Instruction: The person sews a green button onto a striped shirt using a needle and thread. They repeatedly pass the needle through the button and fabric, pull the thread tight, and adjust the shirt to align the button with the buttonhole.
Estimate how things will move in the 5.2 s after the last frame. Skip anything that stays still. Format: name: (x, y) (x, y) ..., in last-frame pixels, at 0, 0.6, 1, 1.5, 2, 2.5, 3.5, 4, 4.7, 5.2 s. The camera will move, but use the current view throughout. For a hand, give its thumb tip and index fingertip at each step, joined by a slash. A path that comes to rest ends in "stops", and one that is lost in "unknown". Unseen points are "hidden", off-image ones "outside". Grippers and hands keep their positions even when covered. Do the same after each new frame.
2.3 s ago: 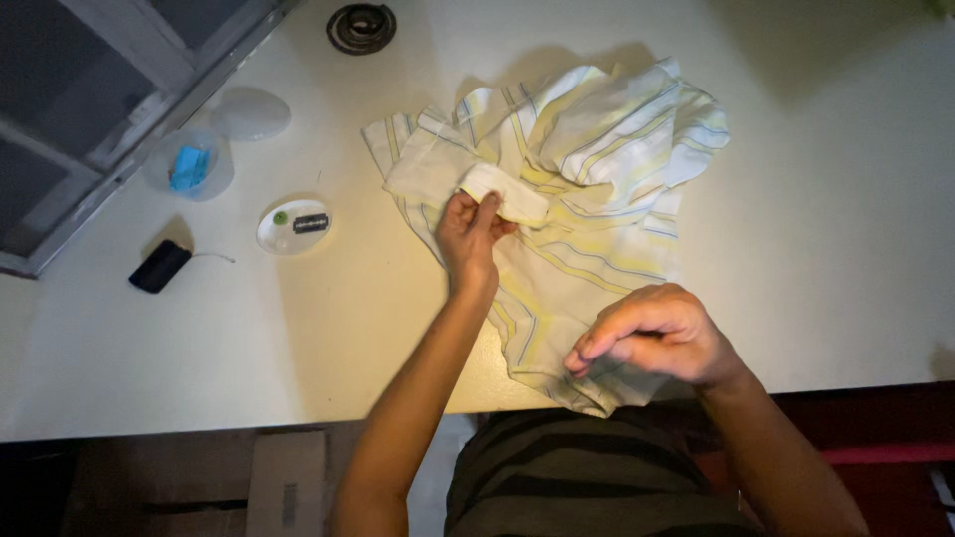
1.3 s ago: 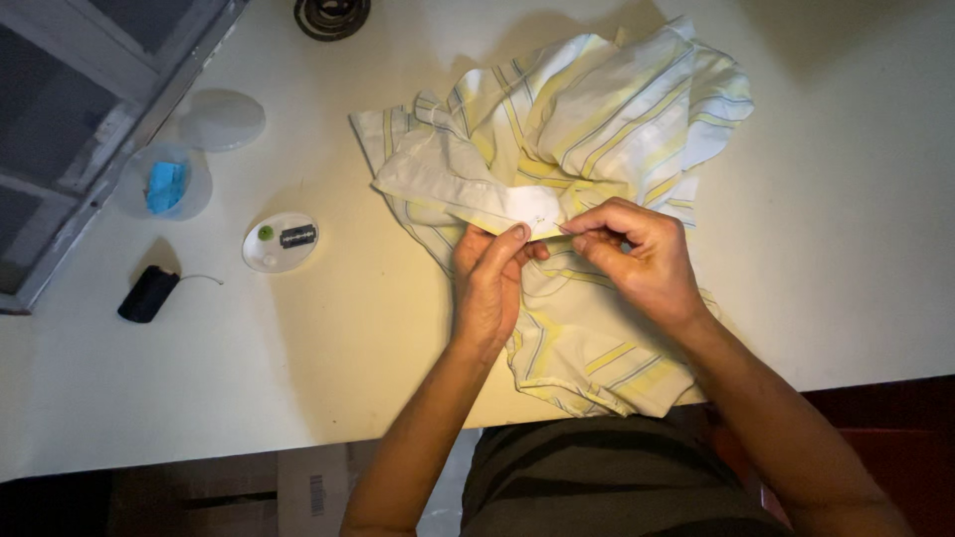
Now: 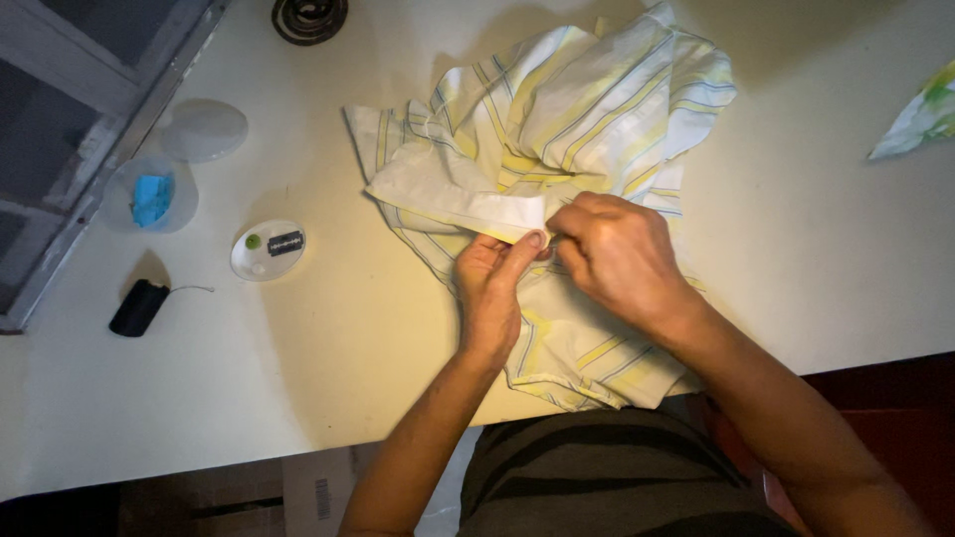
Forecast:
green button: hidden (545, 239) (553, 236) (554, 229) (555, 226) (549, 226) (523, 227) (530, 235) stops
left hand: (534, 238)/(535, 226) (503, 216)/(531, 141) (516, 223)/(542, 165) (567, 237)/(565, 208) (568, 239)/(558, 211) (553, 237)/(553, 205) (528, 243)/(526, 206) (534, 247)/(537, 215) (545, 251)/(538, 218) (543, 252)/(538, 221)
right hand: (564, 239)/(560, 230) (564, 228)/(548, 223) (574, 229)/(555, 223) (572, 222)/(551, 218) (565, 223)/(543, 217) (565, 222)/(542, 212) (565, 223)/(542, 217) (582, 231)/(555, 219) (563, 226)/(553, 226) (563, 230)/(554, 230)

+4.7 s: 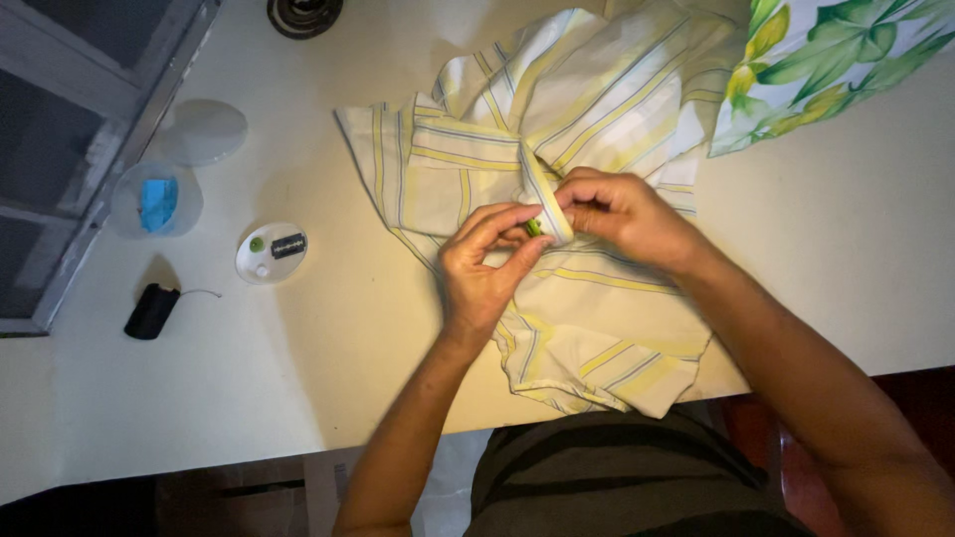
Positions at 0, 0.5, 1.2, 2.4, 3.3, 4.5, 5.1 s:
green button: (533, 227) (528, 232) (536, 233) (532, 237) (529, 235) (512, 240) (509, 235)
sewing needle with thread: hidden hidden hidden hidden (537, 223) (545, 219) (589, 240)
left hand: (543, 244)/(533, 211) (541, 245)/(533, 214) (547, 244)/(542, 217) (541, 252)/(532, 223) (538, 239)/(531, 218) (519, 254)/(511, 226) (510, 245)/(508, 224)
right hand: (560, 217)/(550, 218) (560, 221)/(552, 222) (555, 233)/(542, 222) (553, 240)/(545, 228) (542, 221)/(547, 214) (555, 219)/(551, 212) (600, 227)/(589, 221)

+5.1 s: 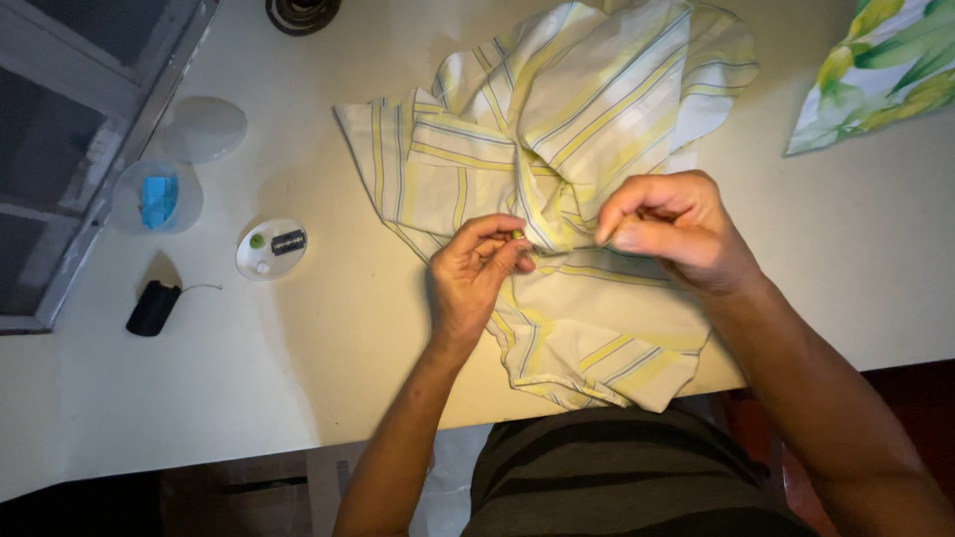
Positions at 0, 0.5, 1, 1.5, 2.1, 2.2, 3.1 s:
white shirt with yellow and blue stripes: (552, 185) (558, 196) (571, 220) (590, 224) (587, 180) (587, 179) (606, 176)
green button: (518, 234) (535, 234) (554, 218) (614, 147) (573, 207) (568, 199) (578, 207)
sewing needle with thread: (600, 242) (570, 227) hidden hidden (582, 216) (579, 209) (593, 204)
left hand: (519, 245)/(518, 224) (523, 230)/(530, 212) (530, 220)/(566, 197) (596, 147)/(602, 127) (554, 204)/(552, 180) (555, 198)/(553, 175) (586, 222)/(588, 192)
right hand: (611, 229)/(600, 223) (572, 233)/(566, 227) (611, 193)/(602, 184) (620, 72)/(612, 68) (589, 226)/(597, 204) (589, 216)/(591, 205) (603, 203)/(600, 204)

